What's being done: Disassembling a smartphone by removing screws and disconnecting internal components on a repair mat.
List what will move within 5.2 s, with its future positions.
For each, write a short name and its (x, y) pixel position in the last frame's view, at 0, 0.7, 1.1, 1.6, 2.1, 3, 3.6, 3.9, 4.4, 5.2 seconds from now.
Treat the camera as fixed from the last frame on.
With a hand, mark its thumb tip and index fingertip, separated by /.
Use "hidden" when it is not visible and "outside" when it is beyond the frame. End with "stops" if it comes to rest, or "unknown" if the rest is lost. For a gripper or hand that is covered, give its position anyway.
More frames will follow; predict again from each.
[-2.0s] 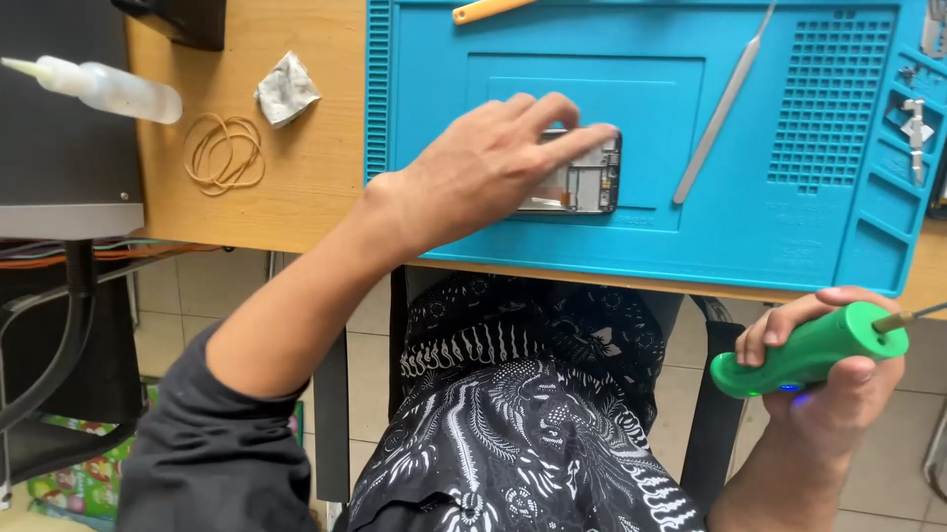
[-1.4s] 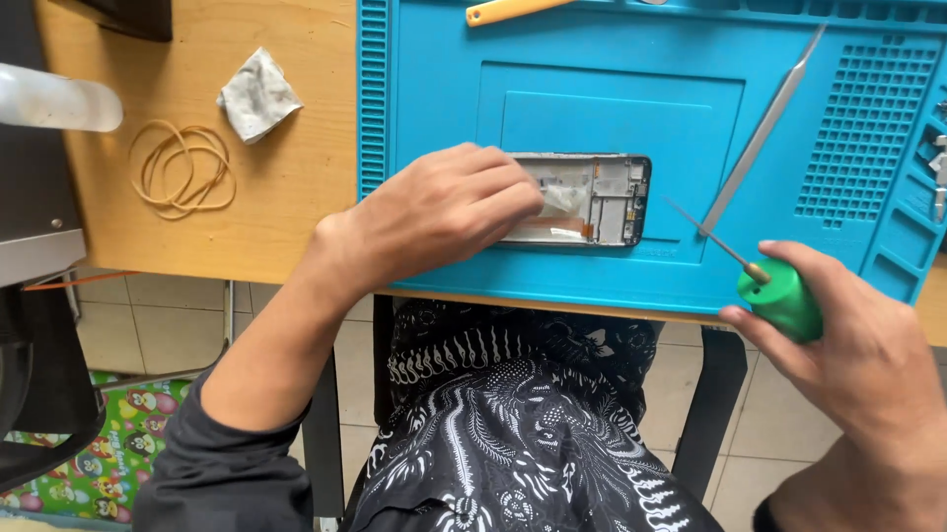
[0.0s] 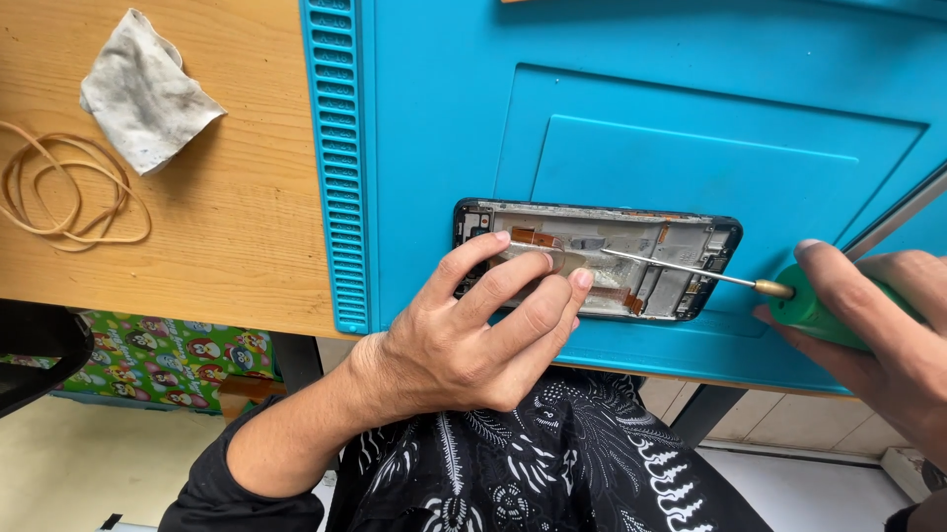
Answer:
green rotary glue remover tool: (823, 306) (813, 304) (806, 304) (798, 303) (797, 300) (788, 298) (793, 302) (803, 304) (797, 306) (821, 313)
left hand: (576, 302)/(584, 279) (573, 297)/(578, 283) (575, 287)/(579, 282) (576, 289)/(580, 284) (577, 291)/(583, 281) (576, 330)/(528, 321) (578, 308)/(581, 270) (583, 290)/(610, 266) (587, 298)/(603, 279) (584, 295)/(602, 279)
right hand: (780, 319)/(806, 252) (784, 321)/(803, 244) (776, 320)/(792, 245) (765, 310)/(780, 246) (770, 314)/(782, 241) (745, 306)/(767, 245) (760, 312)/(777, 248) (774, 318)/(789, 245) (767, 317)/(781, 247) (783, 332)/(811, 256)

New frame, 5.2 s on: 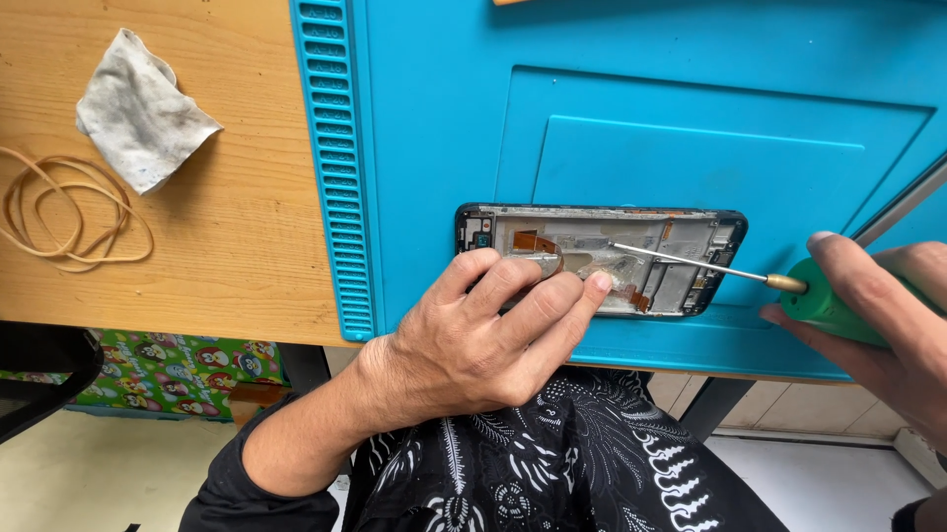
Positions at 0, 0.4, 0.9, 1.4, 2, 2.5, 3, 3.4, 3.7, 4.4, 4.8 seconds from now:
green rotary glue remover tool: (826, 303) (825, 301) (805, 298) (803, 293) (713, 488) (803, 454) outside (563, 526) (530, 501) (484, 481) (545, 450)
left hand: (584, 296)/(601, 279) (584, 294)/(599, 279) (584, 296)/(598, 281) (581, 294)/(601, 279) outside outside outside (363, 530)/outside (304, 514)/outside (275, 399)/(280, 405) (294, 256)/(295, 262)
right hand: (788, 323)/(814, 246) (784, 319)/(813, 246) (772, 314)/(790, 236) (763, 306)/(792, 235) (652, 513)/(684, 438) (736, 451)/(815, 405) (591, 531)/(576, 493) outside/(511, 475) (521, 516)/(481, 455) (479, 499)/(433, 439) (529, 475)/(510, 393)

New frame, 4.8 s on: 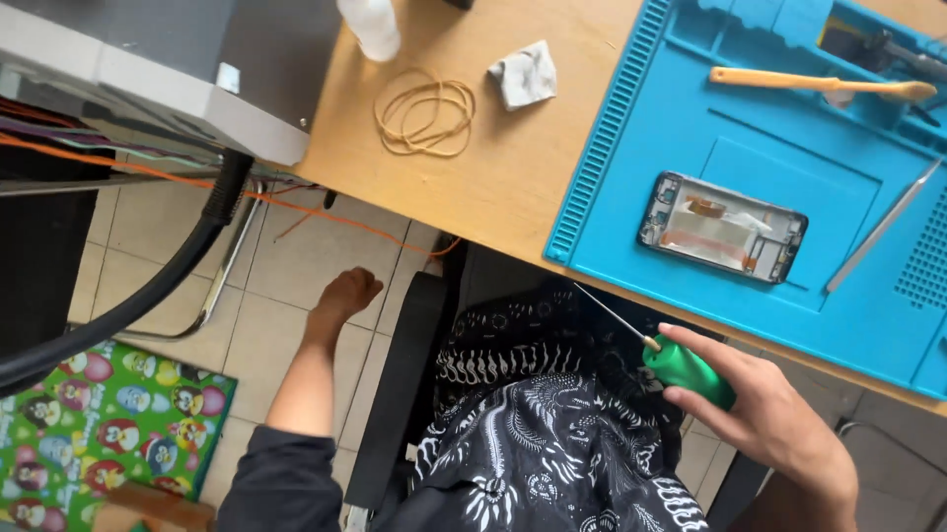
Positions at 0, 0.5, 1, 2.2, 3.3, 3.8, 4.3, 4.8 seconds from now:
green rotary glue remover tool: (688, 372) (779, 366) (708, 369) (594, 328) (698, 111) outside outside outside
left hand: (379, 283)/(370, 294) (408, 316)/(397, 297) (649, 379)/(665, 346) (560, 337)/(576, 312) (640, 116)/(613, 68) outside outside outside
right hand: (669, 403)/(659, 327) (658, 387)/(686, 322) outside unknown

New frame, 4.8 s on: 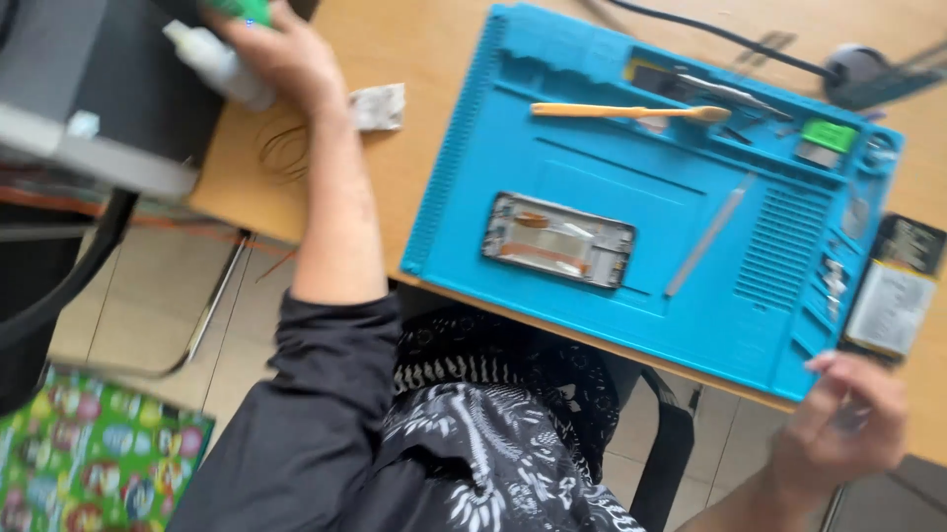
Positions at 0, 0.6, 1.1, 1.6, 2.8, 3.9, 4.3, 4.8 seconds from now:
green rotary glue remover tool: (241, 9) (263, 30) (280, 47) (286, 44) (276, 21) stops
opened smartphone frame with screen: (558, 241) (558, 241) (558, 241) (558, 241) (558, 241) (600, 395) (631, 463) (567, 515)
right hand: (854, 370)/(850, 370) outside outside outside unknown

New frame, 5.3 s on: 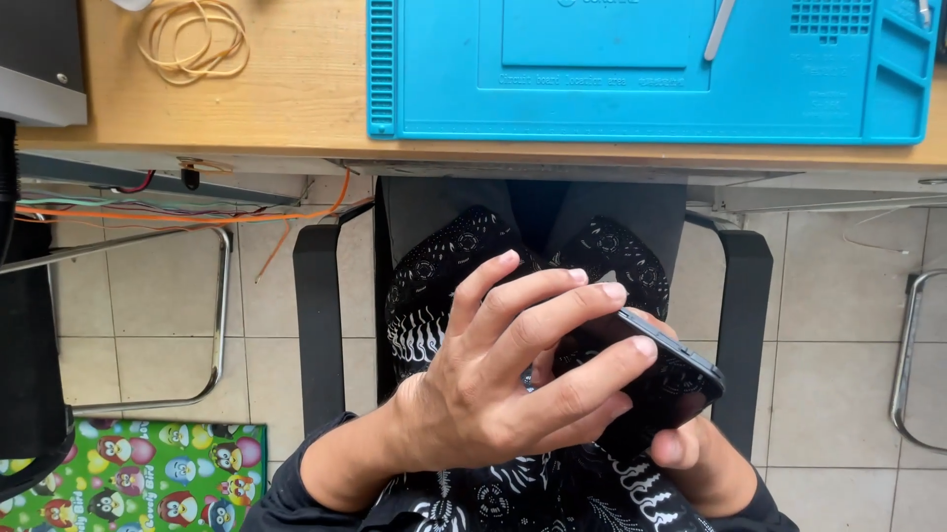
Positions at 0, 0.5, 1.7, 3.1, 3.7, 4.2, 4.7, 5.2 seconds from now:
opened smartphone frame with screen: (639, 377) (613, 377) (589, 406) (531, 108) (552, 109) (571, 109) (597, 106) (599, 111)
left hand: (626, 390)/(643, 351) (625, 422)/(601, 364) (597, 423)/(563, 390) (526, 66)/(485, 61) (511, 51)/(505, 34) (512, 66)/(512, 36) (517, 72)/(511, 57) (508, 88)/(500, 63)
right hand: (744, 483)/(686, 324) (627, 443)/(547, 325) (593, 442)/(531, 376) unknown

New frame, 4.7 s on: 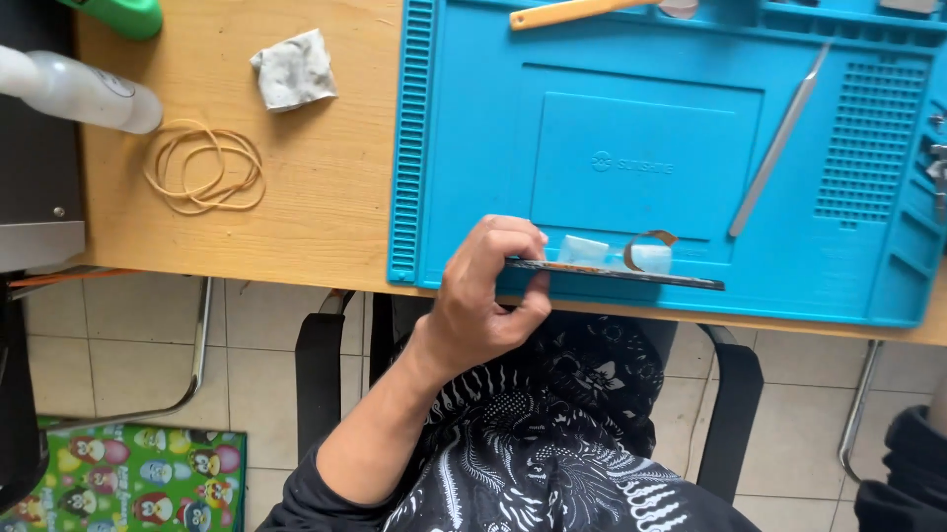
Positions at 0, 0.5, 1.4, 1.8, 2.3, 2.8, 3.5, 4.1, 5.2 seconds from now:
opened smartphone frame with screen: (614, 273) (600, 285) (565, 269) (560, 269) (559, 260) (543, 254) (532, 253) (559, 282) (565, 275)
left hand: (543, 269)/(539, 263) (532, 284)/(529, 274) (523, 276)/(530, 267) (519, 279)/(529, 267) (530, 275)/(526, 266) (524, 267)/(522, 271) (522, 281)/(521, 269) (516, 272)/(518, 270) (527, 274)/(525, 258)

